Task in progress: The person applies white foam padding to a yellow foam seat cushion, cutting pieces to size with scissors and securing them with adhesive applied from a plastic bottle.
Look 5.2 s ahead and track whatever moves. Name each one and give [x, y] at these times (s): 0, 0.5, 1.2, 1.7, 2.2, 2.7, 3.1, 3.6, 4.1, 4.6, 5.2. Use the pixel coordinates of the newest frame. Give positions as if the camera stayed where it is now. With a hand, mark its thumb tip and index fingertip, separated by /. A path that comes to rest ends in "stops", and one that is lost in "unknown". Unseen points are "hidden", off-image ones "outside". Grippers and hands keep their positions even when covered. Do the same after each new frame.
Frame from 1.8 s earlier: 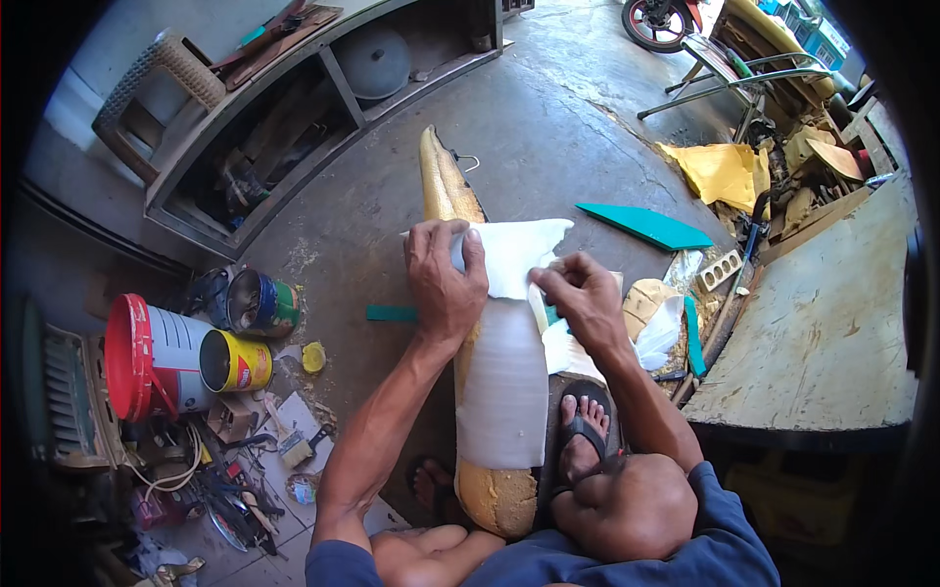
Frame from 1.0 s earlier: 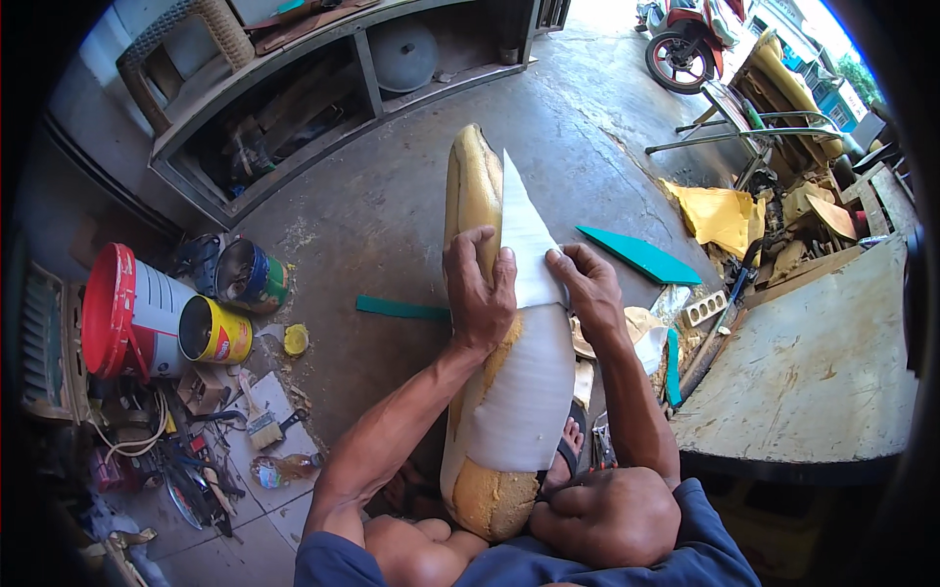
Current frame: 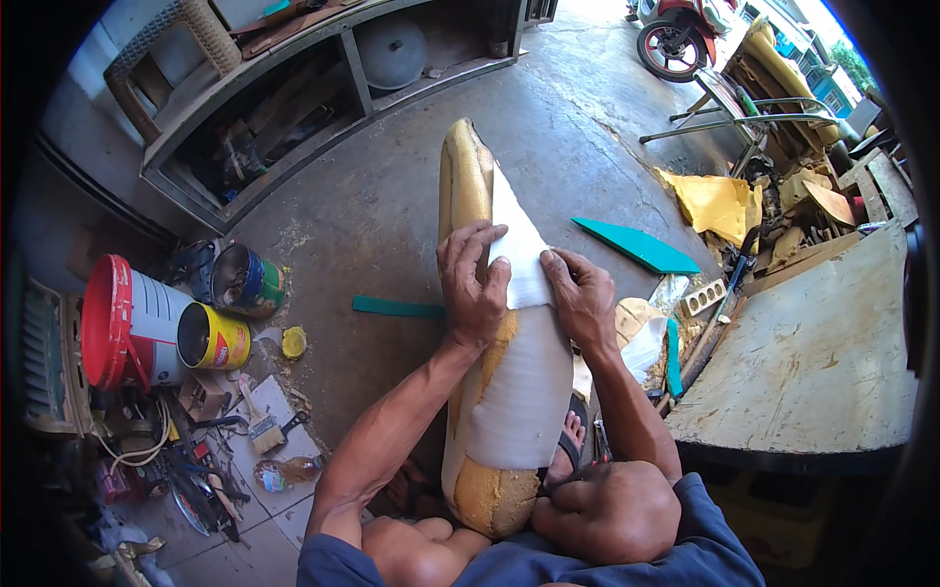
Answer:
yellow foam seat cushion: [499, 338] [505, 338] [510, 342] [505, 341] [499, 338] [488, 327] [497, 305] [505, 302] [495, 302] [498, 324] [516, 310]
triangular white foam sheet: [519, 252] [527, 258] [520, 264] [504, 265] [493, 266] [477, 265] [476, 267] [498, 282] [495, 275] [511, 274] [546, 280]
left hand: [501, 262]/[501, 234] [502, 267]/[506, 235] [504, 291]/[506, 256] [486, 280]/[490, 252] [503, 247]/[495, 214] [474, 259]/[465, 210] [473, 257]/[464, 208] [495, 265]/[491, 209] [523, 289]/[502, 220] [537, 291]/[513, 220] [597, 332]/[583, 278]
right hand: [547, 254]/[548, 252] [553, 258]/[558, 245] [546, 271]/[549, 265] [535, 270]/[540, 255] [527, 270]/[527, 255] [498, 286]/[500, 262] [485, 296]/[488, 268] [541, 253]/[518, 255] [490, 185]/[478, 203] [504, 185]/[493, 199] [514, 176]/[518, 152]

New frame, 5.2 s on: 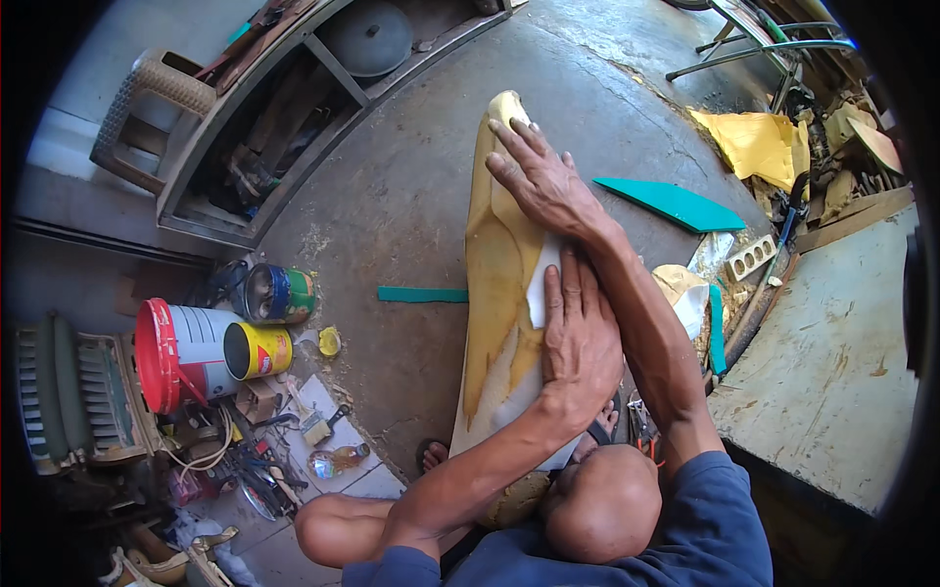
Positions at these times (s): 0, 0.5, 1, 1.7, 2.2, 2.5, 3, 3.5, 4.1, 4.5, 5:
yellow foam seat cushion: [514, 308] [512, 298] [467, 314] [459, 298] [456, 328] [463, 332] [484, 342] [503, 344] [514, 341] stops
triangular white foam sheet: [546, 271] [579, 274] [482, 291] [471, 275] [451, 272] [463, 245] [469, 265] [494, 248] [505, 252] [496, 246] [495, 240]
orange-handled scissors: [640, 426] [640, 426] [640, 426] [640, 426] [640, 426] [640, 426] [649, 434] [615, 408] [563, 354] [553, 323] [548, 307]
left hand: [611, 323]/[591, 263] [618, 357]/[615, 303] [526, 373]/[513, 310] [491, 351]/[496, 302] [488, 344]/[443, 327] [489, 317]/[439, 264] [475, 318]/[478, 290] [503, 279]/[496, 258] [516, 295]/[500, 271] [517, 300]/[508, 271] [511, 304]/[514, 277]
right hand: [491, 161]/[501, 127] [527, 165]/[530, 131] [396, 222]/[404, 158] [391, 248]/[390, 182] [429, 257]/[435, 194] [610, 367]/[625, 351] [630, 455]/[645, 433] [600, 411]/[618, 398] [544, 373]/[576, 370] [533, 337]/[568, 344] [530, 308]/[557, 329]

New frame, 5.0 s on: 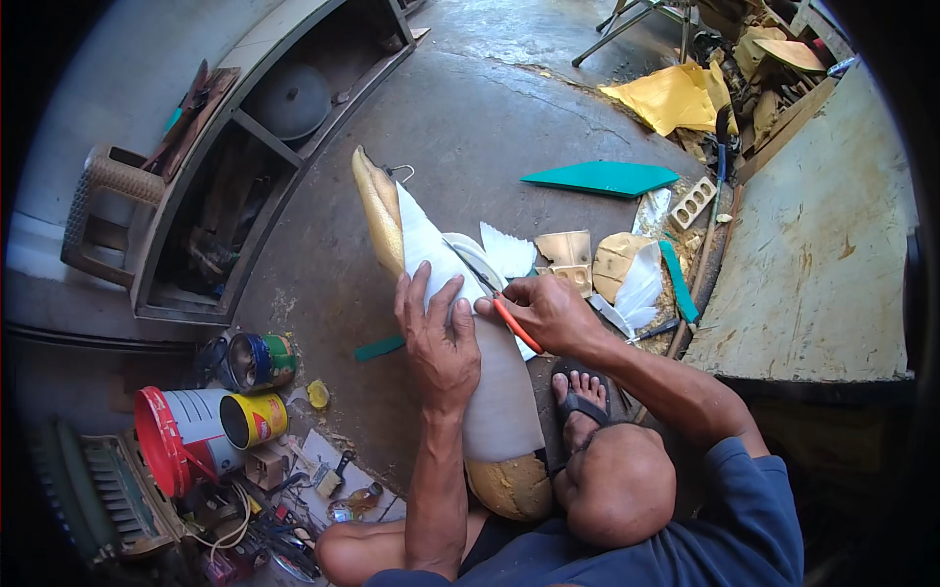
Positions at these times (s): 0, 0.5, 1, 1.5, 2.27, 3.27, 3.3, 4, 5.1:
yellow foam seat cushion: [473, 338] [473, 338] [480, 333] [480, 334] [447, 344] [460, 328] [456, 335] [423, 353] [423, 353]
triangular white foam sheet: [430, 252] [423, 252] [440, 260] [446, 266] [423, 287] [426, 268] [419, 276] [392, 288] [392, 288]
orange-handled scissors: [496, 299] [465, 265] [461, 244] [448, 224] [638, 331] stops
plastic bottle of adhesive: [355, 503] [355, 503] [355, 503] [355, 503] [355, 503] [355, 503] [355, 503] [362, 510] [279, 472]
left hand: [461, 305]/[457, 281] [439, 319]/[447, 289] [445, 324]/[453, 300] [443, 321]/[452, 299] [401, 241]/[377, 234] [343, 370]/[332, 353] [333, 390]/[321, 379] [360, 499]/[360, 500] [285, 448]/[277, 463]
right hand: [477, 303]/[514, 318] [448, 279]/[495, 294] [442, 254]/[490, 269] [430, 226]/[476, 245] [553, 292]/[559, 276] [462, 303]/[440, 275] [462, 303]/[436, 277] [372, 428]/[349, 421] [383, 400]/[330, 357]

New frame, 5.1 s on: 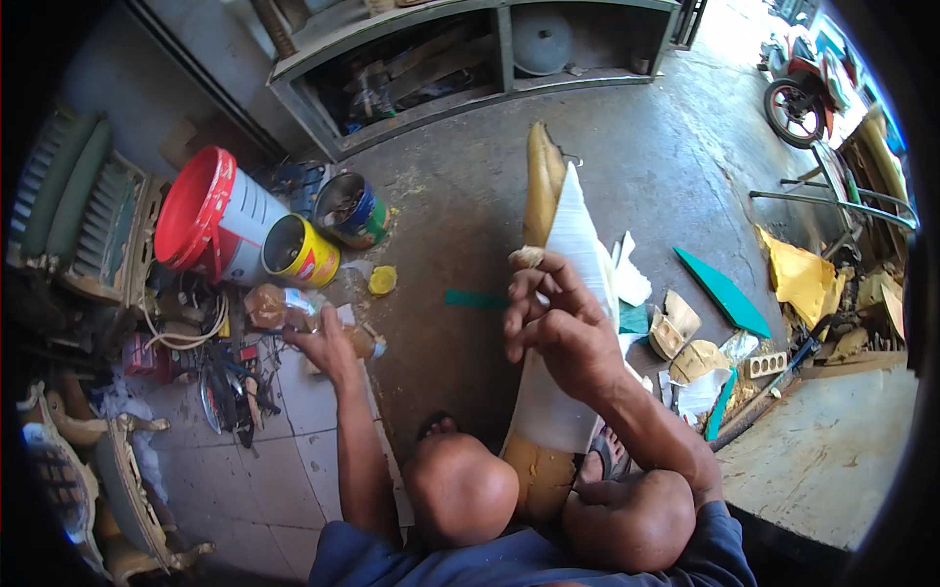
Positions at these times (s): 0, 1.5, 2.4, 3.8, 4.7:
plastic bottle of adhesive: [311, 321] [381, 324] [381, 324] [349, 270] [422, 307]
left hand: [325, 304]/[298, 311] [567, 278]/[578, 247] [561, 279]/[573, 250] [299, 255]/[348, 260] [539, 260]/[539, 249]
right hand: [538, 332]/[516, 259] [610, 254]/[587, 235] [641, 267]/[623, 241] [463, 372]/[457, 312] [631, 303]/[619, 259]

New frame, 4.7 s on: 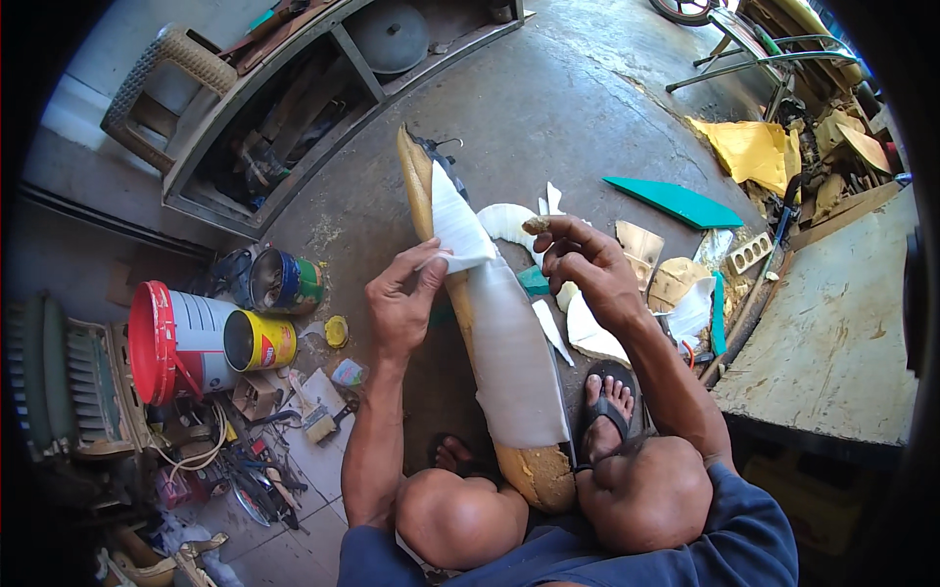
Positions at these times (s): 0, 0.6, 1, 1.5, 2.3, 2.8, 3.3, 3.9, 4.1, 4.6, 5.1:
triangular white foam sheet: [460, 227] [462, 219] [461, 207] [460, 211] [465, 213] [457, 210] [456, 246] [456, 246] [456, 246] [456, 246] [460, 202]
plastic bottle of adhesive: [352, 379] [352, 379] [352, 379] [352, 379] [352, 379] [352, 379] [370, 353] [277, 328] [272, 350] [348, 335] [356, 346]
left hand: [445, 266]/[442, 254] [455, 222]/[442, 226] [449, 202]/[437, 209] [448, 206]/[436, 212] [450, 211]/[438, 215] [442, 210]/[435, 217] [377, 331]/[355, 334] [229, 328]/[268, 311] [221, 360]/[264, 342] [386, 329]/[310, 325] [440, 198]/[452, 194]
right hand: [559, 269]/[529, 228] [529, 223]/[484, 198] [530, 243]/[498, 239] [557, 286]/[527, 294] [558, 261]/[521, 266] [563, 229]/[524, 226] [598, 252]/[577, 225] [422, 401]/[391, 336] [410, 414]/[390, 340] [595, 256]/[551, 159] [547, 227]/[510, 184]

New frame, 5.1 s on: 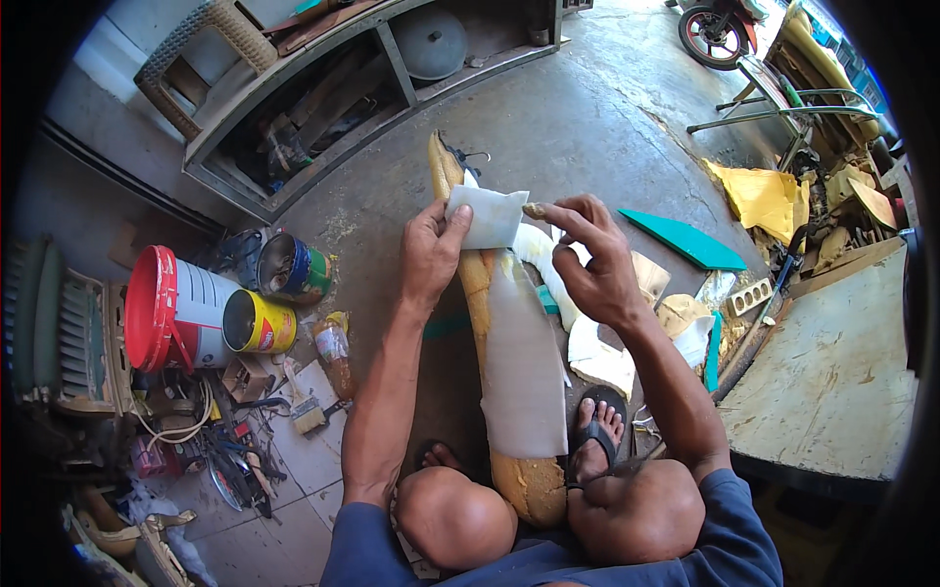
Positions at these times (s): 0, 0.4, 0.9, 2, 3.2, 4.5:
yellow foam seat cushion: [511, 326] [511, 326] [511, 326] [511, 326] [511, 326] [531, 329]
triangular white foam sheet: [486, 214] [488, 211] [512, 204] [516, 205] [513, 214] [523, 252]
left hand: [467, 208]/[477, 206] [467, 201]/[481, 198] [497, 192]/[506, 197] [497, 196]/[512, 203] [485, 195]/[507, 206] [529, 343]/[529, 293]
right hand: [566, 249]/[538, 204] [540, 256]/[502, 242] [534, 286]/[497, 282] [564, 291]/[526, 281] [562, 324]/[523, 316] [585, 291]/[568, 216]

